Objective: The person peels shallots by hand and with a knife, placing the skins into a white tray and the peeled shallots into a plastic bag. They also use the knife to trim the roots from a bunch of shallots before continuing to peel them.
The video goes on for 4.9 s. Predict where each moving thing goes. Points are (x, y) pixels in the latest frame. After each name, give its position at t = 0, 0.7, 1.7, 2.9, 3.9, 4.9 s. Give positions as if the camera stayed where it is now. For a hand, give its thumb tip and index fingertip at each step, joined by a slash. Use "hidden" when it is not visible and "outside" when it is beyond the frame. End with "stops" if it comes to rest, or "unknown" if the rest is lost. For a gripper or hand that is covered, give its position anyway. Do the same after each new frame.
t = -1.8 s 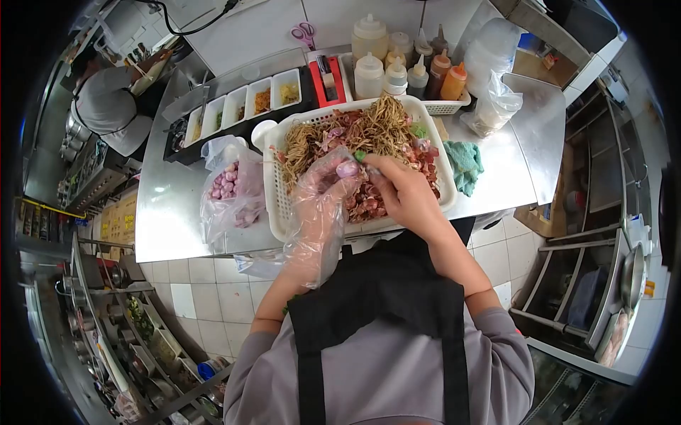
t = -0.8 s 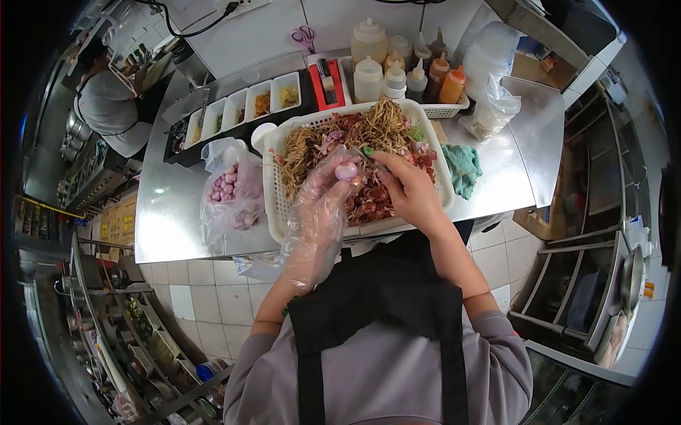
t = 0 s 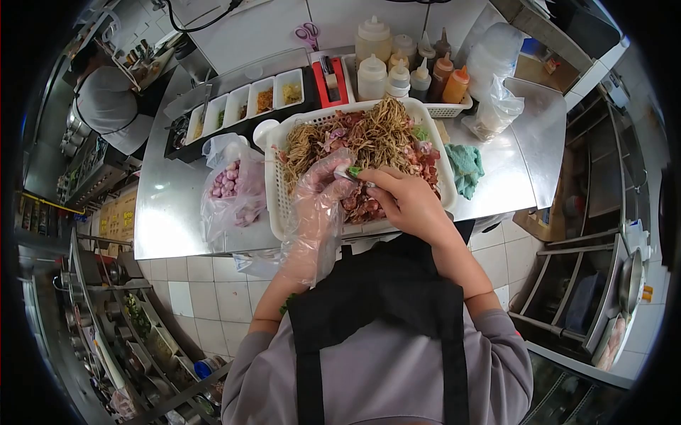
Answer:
small paring knife: (360, 181) (406, 180) (406, 183) (383, 169) (404, 156) (367, 162)
pale purple shallot: (343, 172) (219, 174) hidden hidden hidden hidden
left hand: (349, 184)/(342, 161) (218, 168)/(214, 162) (363, 217)/(352, 199) (327, 171)/(337, 168) (331, 181)/(321, 160) (340, 167)/(345, 147)
right hand: (373, 195)/(362, 174) (409, 189)/(406, 172) (419, 193)/(423, 192) (390, 187)/(385, 169) (375, 158)/(376, 148) (373, 175)/(374, 154)

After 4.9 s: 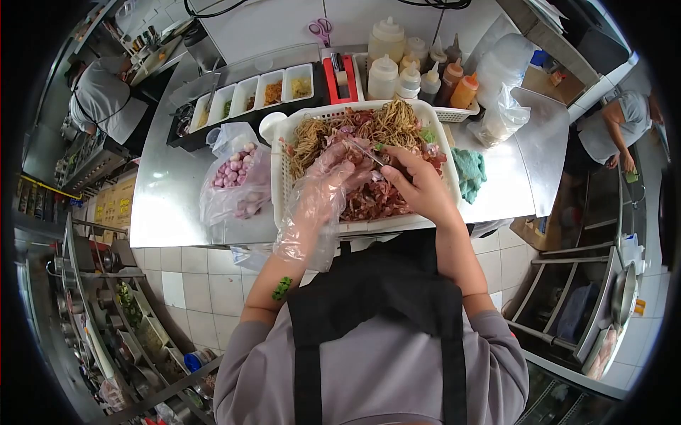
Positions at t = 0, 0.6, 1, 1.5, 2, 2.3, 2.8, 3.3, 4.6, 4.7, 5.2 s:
small paring knife: (378, 160) (366, 183) (367, 183) (357, 170) (356, 170) (369, 160) (372, 161) (382, 155) (400, 168) (401, 167) (382, 157)
small reddish shallot: (354, 157) (356, 172) (357, 174) (351, 166) (351, 168) (358, 169) (359, 165) (355, 167) hidden hidden hidden
red-skinned shallot with dry stalk: hidden hidden hidden hidden hidden hidden hidden hidden hidden (334, 190) (312, 164)
left hand: (352, 163)/(356, 144) (359, 183)/(357, 160) (362, 181)/(363, 161) (355, 170)/(353, 151) (355, 176)/(352, 160) (355, 180)/(352, 160) (352, 172)/(348, 156) (345, 166)/(344, 152) (325, 217)/(326, 204) (338, 210)/(341, 193) (323, 182)/(325, 174)
right hand: (383, 173)/(385, 153) (374, 194)/(370, 165) (372, 192)/(372, 171) (363, 180)/(366, 163) (362, 179)/(372, 168) (374, 165)/(378, 172) (374, 156)/(376, 166) (388, 158)/(385, 154) (402, 178)/(403, 161) (405, 176)/(407, 161) (388, 169)/(386, 154)

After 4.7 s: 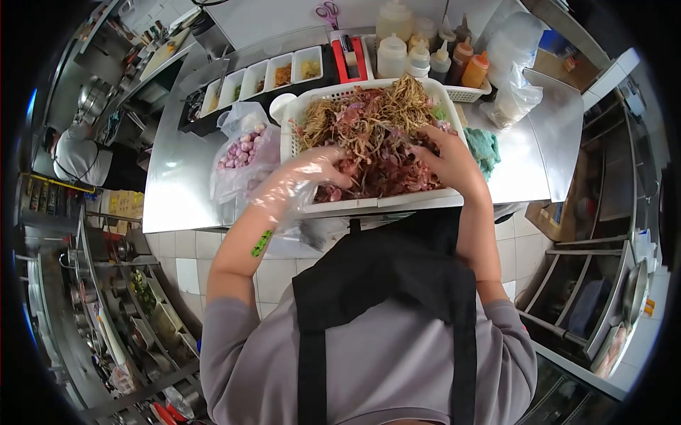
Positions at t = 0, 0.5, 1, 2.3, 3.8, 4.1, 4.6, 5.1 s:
small paring knife: (411, 141) (391, 131) (388, 130) hidden (369, 159) (364, 159) (363, 139) (361, 134)
red-skinned shallot with dry stalk: (344, 167) (320, 139) (314, 123) (324, 111) (361, 150) (359, 151) (359, 145) (357, 142)
left hand: (347, 187)/(351, 170) (331, 157)/(333, 149) (331, 135)/(326, 116) (333, 103)/(314, 108) (370, 164)/(360, 111) (366, 166)/(358, 108) (357, 142)/(361, 125) (361, 143)/(366, 128)
right hand: (415, 150)/(417, 136) (397, 142)/(395, 128) (401, 142)/(390, 121) (369, 149)/(354, 129) (381, 170)/(372, 144) (375, 171)/(366, 143) (376, 151)/(375, 131) (368, 149)/(369, 130)

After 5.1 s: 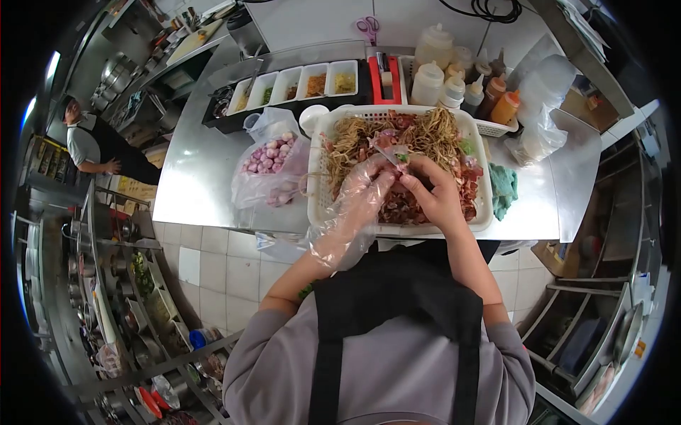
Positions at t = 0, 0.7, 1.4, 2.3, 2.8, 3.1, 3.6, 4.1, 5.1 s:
small paring knife: (396, 165) (414, 170) (397, 171) (386, 170) (393, 167) (409, 158) (399, 175) (400, 180) (397, 175)
red-skinned shallot with dry stalk: (392, 172) (390, 168) (395, 163) (379, 160) (387, 169) (398, 169) (392, 164) (396, 179) (383, 164)
left hand: (396, 174)/(402, 160) (386, 175)/(391, 154) (380, 161)/(390, 140) (376, 169)/(378, 150) (392, 175)/(389, 159) (391, 169)/(397, 156) (390, 169)/(392, 149) (401, 184)/(404, 166) (381, 167)/(379, 153)
right hand: (401, 180)/(404, 161) (417, 166)/(404, 162) (401, 186)/(402, 158) (395, 185)/(395, 157) (400, 181)/(405, 168) (416, 171)/(415, 171) (413, 191)/(413, 162) (413, 192)/(415, 178) (411, 188)/(409, 156)

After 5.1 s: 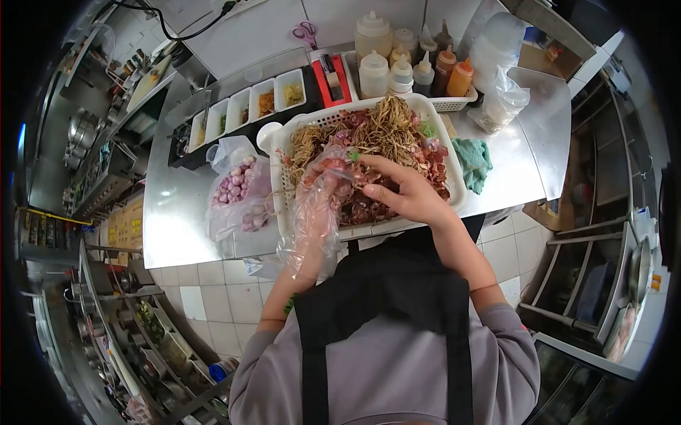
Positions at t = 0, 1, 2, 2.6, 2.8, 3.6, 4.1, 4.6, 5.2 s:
small paring knife: (351, 178) (354, 181) (366, 170) (360, 168) (364, 162) (344, 178) (352, 171) (371, 154) (356, 179)
red-skinned shallot with dry stalk: (337, 169) (340, 170) (353, 171) (343, 172) (345, 172) (330, 168) (337, 170) stops
left hand: (335, 173)/(332, 159) (340, 178)/(339, 157) (354, 179)/(348, 162) (342, 178)/(336, 160) (344, 179)/(337, 160) (322, 176)/(321, 161) (334, 179)/(326, 164) (335, 182)/(330, 160) (343, 181)/(337, 160)
right hand: (367, 188)/(360, 156) (370, 192)/(360, 166) (377, 182)/(372, 165) (368, 180)/(364, 171) (371, 173)/(369, 162) (350, 190)/(346, 166) (361, 183)/(354, 163) (382, 169)/(378, 148) (368, 191)/(360, 168)

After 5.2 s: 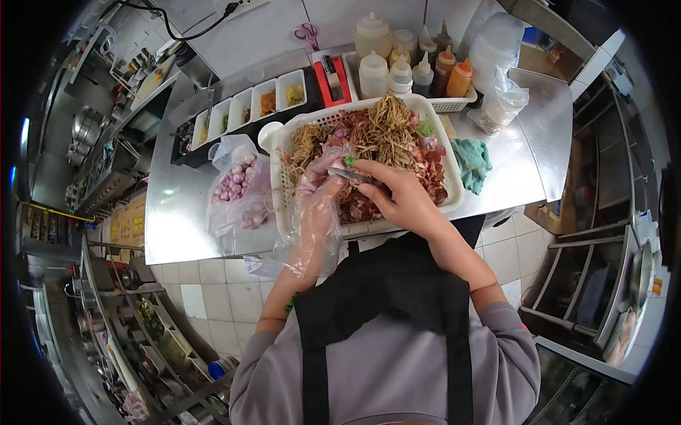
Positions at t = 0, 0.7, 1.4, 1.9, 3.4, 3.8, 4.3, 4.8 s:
small paring knife: (351, 175) (350, 167) (342, 174) (351, 164) (353, 160) (351, 163) (348, 174) (342, 174)
left hand: (340, 178)/(334, 157) (338, 175)/(337, 154) (328, 170)/(328, 151) (339, 178)/(334, 156) (336, 173)/(336, 154) (345, 175)/(344, 160) (322, 170)/(329, 152) (336, 183)/(328, 162)
right hand: (363, 188)/(355, 165) (357, 180)/(352, 166) (353, 188)/(351, 156) (361, 177)/(356, 157) (364, 173)/(359, 156) (360, 179)/(351, 161) (361, 187)/(354, 158) (357, 189)/(348, 163)

